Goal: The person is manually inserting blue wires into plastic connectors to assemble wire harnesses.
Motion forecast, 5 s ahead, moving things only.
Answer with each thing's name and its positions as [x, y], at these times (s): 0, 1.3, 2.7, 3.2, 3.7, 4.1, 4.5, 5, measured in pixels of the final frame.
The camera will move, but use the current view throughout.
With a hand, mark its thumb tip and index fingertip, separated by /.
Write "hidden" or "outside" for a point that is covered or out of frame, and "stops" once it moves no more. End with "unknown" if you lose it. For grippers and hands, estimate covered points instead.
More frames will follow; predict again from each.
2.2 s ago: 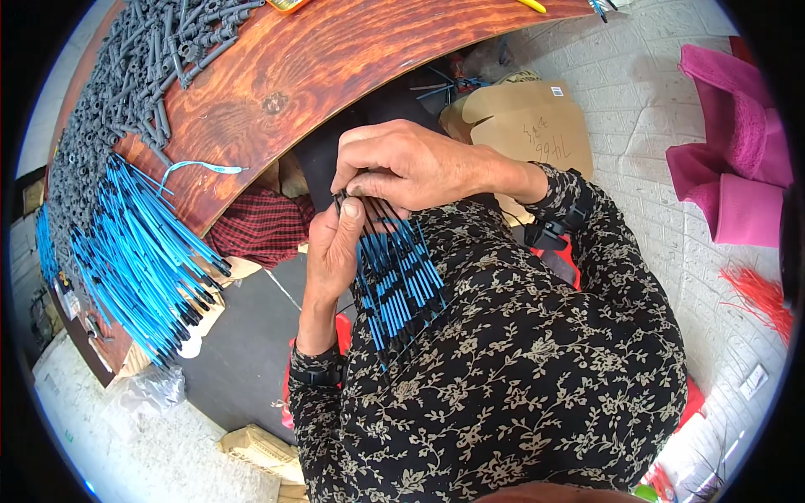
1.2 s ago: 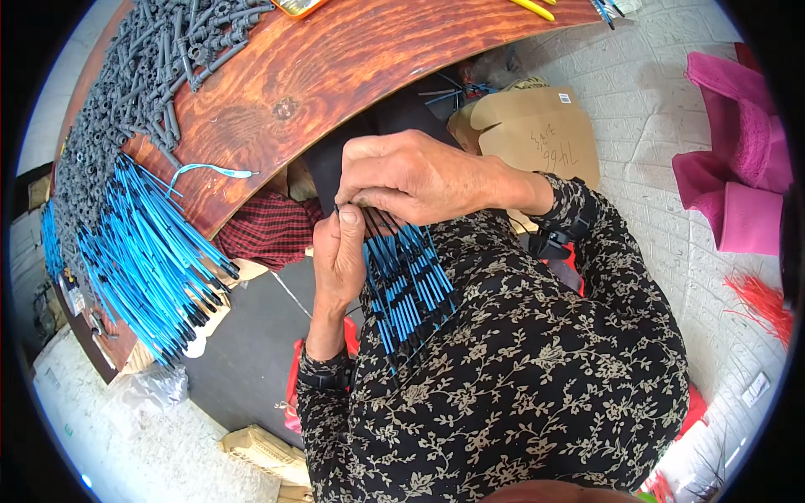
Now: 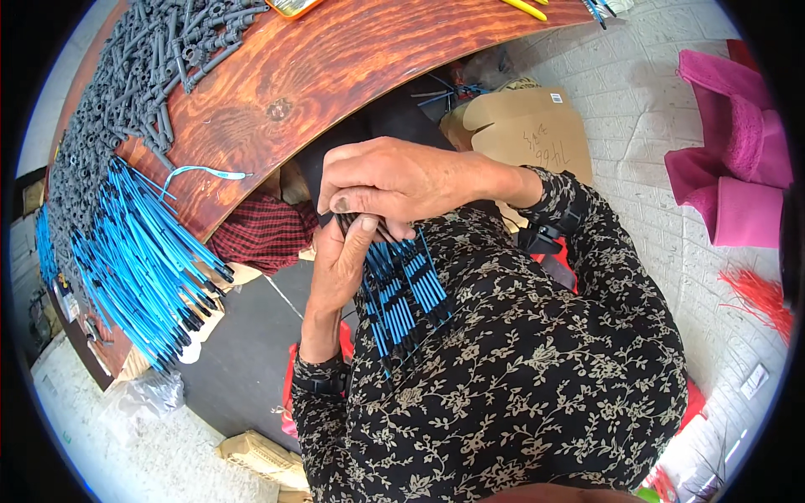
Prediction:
bundle of blue and black ribs threaded on wire: [398, 284] [393, 291] [387, 280] [346, 243] [310, 213] [329, 230] [342, 245] [315, 198]
left hand: [364, 209]/[390, 217] [370, 226]/[383, 226] [350, 221]/[366, 224] [321, 184]/[342, 188] [295, 160]/[316, 163] [314, 175]/[331, 178] [335, 183]/[351, 189] [305, 154]/[328, 159]
right hand: [349, 203]/[335, 200] [351, 255]/[319, 224] [395, 271]/[376, 249] [367, 262]/[330, 213] [342, 252]/[308, 198] [349, 255]/[338, 231] [365, 275]/[356, 259] [332, 224]/[322, 217]

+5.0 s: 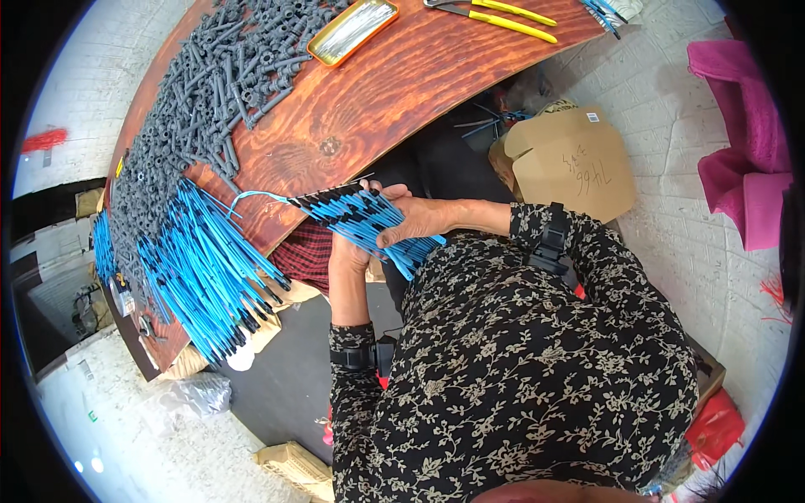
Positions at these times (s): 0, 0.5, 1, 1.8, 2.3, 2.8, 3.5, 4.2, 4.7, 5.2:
bundle of blue and black ribs threaded on wire: [365, 224] [363, 202] [360, 201] [362, 211] [372, 212] [371, 209] [368, 216] [379, 269] [387, 268] [411, 286]
left hand: [355, 185]/[376, 189] [346, 178]/[372, 177] [303, 208]/[308, 202] [354, 183]/[353, 157] [363, 177]/[359, 160] [353, 172]/[352, 157] [351, 176]/[350, 161] [365, 299]/[363, 285] [387, 311]/[386, 301] [417, 356]/[448, 328]
right hand: [378, 246]/[371, 241] [370, 215]/[361, 227] [372, 215]/[366, 229] [372, 228]/[370, 239] [381, 233]/[372, 239] [388, 212]/[369, 215] [405, 195]/[404, 203] [584, 376]/[547, 435] [421, 207]/[414, 212] [380, 196]/[356, 226]

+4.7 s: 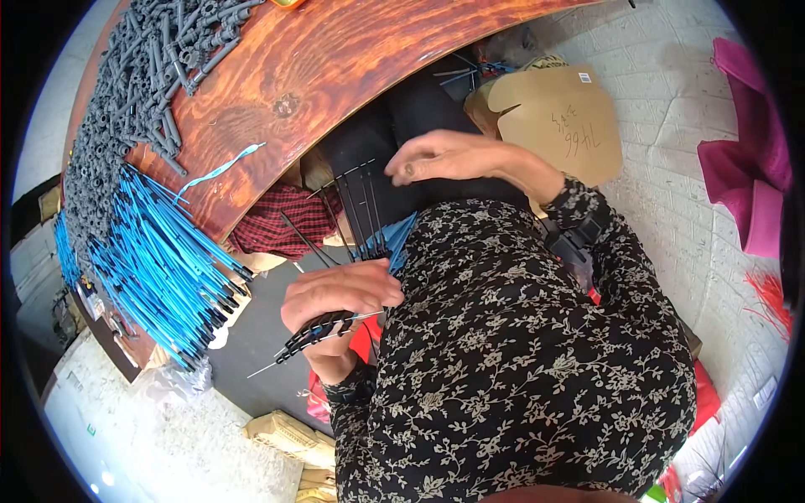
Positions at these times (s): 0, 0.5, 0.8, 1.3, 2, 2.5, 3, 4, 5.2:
bundle of blue and black ribs threaded on wire: [367, 264] [396, 279] [408, 290] [416, 302] [420, 300] [429, 299] [434, 302] [425, 301] [424, 294]
left hand: [373, 322]/[368, 305] [415, 376]/[444, 331] [417, 400]/[472, 342] [456, 383]/[477, 350] [448, 391]/[481, 343] [435, 388]/[484, 360] [325, 382]/[355, 347] [332, 252]/[338, 236] [346, 247]/[340, 218]
right hand: [399, 173]/[389, 176] [350, 164]/[321, 198] [346, 187]/[321, 212] [342, 250]/[321, 236] [349, 255]/[336, 238] [358, 253]/[347, 238] [367, 258]/[356, 241] [362, 266]/[347, 245] [360, 228]/[333, 226]

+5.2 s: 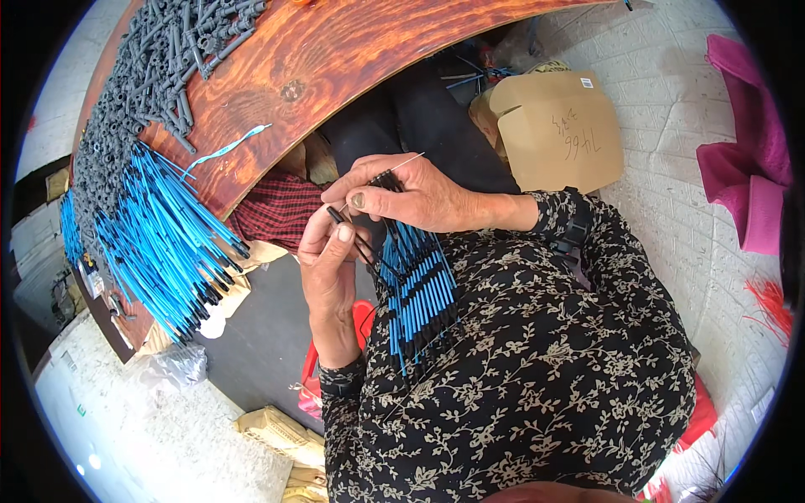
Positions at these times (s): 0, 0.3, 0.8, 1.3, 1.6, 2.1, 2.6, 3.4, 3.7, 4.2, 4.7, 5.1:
right hand: [354, 201]/[330, 201] [357, 198]/[336, 199] [356, 198]/[338, 201] [356, 199]/[334, 200] [354, 197]/[332, 198] [353, 186]/[327, 197] [346, 185]/[324, 197] [344, 196]/[330, 203] [344, 195]/[328, 197] [340, 199]/[324, 203] stops

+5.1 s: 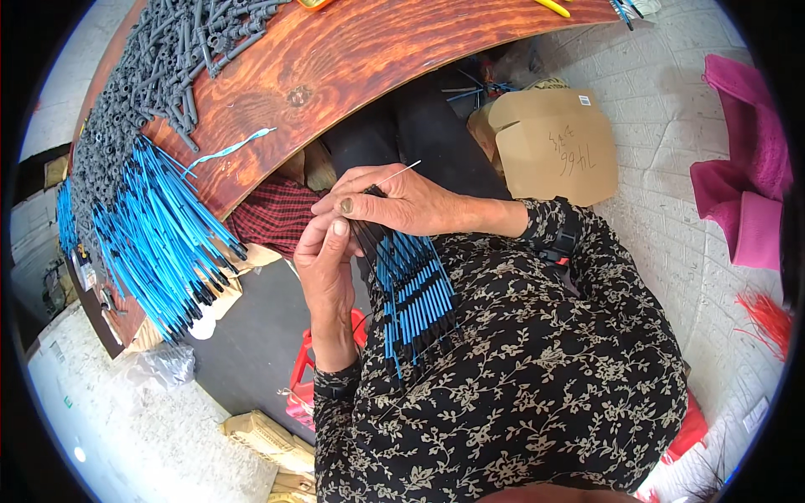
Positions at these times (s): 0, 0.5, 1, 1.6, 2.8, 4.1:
left hand: [332, 224]/[345, 214] [325, 215]/[336, 214] [327, 220]/[326, 223] [366, 228]/[366, 209] [406, 228]/[420, 230] [413, 227]/[423, 233]
right hand: [343, 211]/[323, 212] [340, 217]/[318, 212] [342, 220]/[325, 214] [344, 219]/[339, 215] [419, 151]/[322, 216] [356, 140]/[320, 170]

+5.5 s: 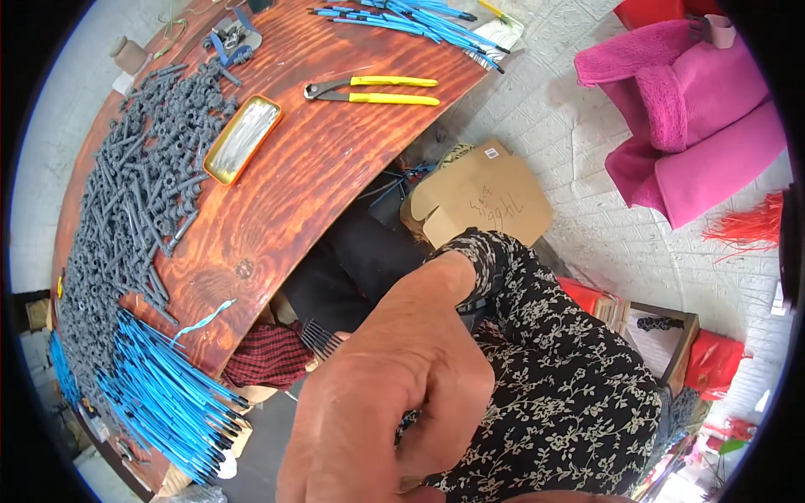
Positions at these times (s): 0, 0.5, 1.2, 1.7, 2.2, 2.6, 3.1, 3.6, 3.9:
bundle of blue and black ribs threaded on wire: [330, 346] [368, 375] [327, 368] [317, 368] [305, 347] [313, 319] [319, 327] [314, 335] [312, 336]
left hand: [396, 328]/[403, 332] [362, 332]/[369, 335] [315, 321]/[325, 321] [312, 315]/[321, 317] [301, 309]/[311, 304] [290, 302]/[295, 285] [281, 348]/[275, 324] [304, 311]/[302, 281] [296, 308]/[300, 286]
right hand: [403, 484]/outside [372, 402]/[357, 433] [358, 372]/[304, 384] [331, 393]/[292, 398] [312, 374]/[285, 368] [296, 343]/[277, 335] [301, 342]/[291, 339] [304, 354]/[280, 340] [306, 357]/[272, 329]

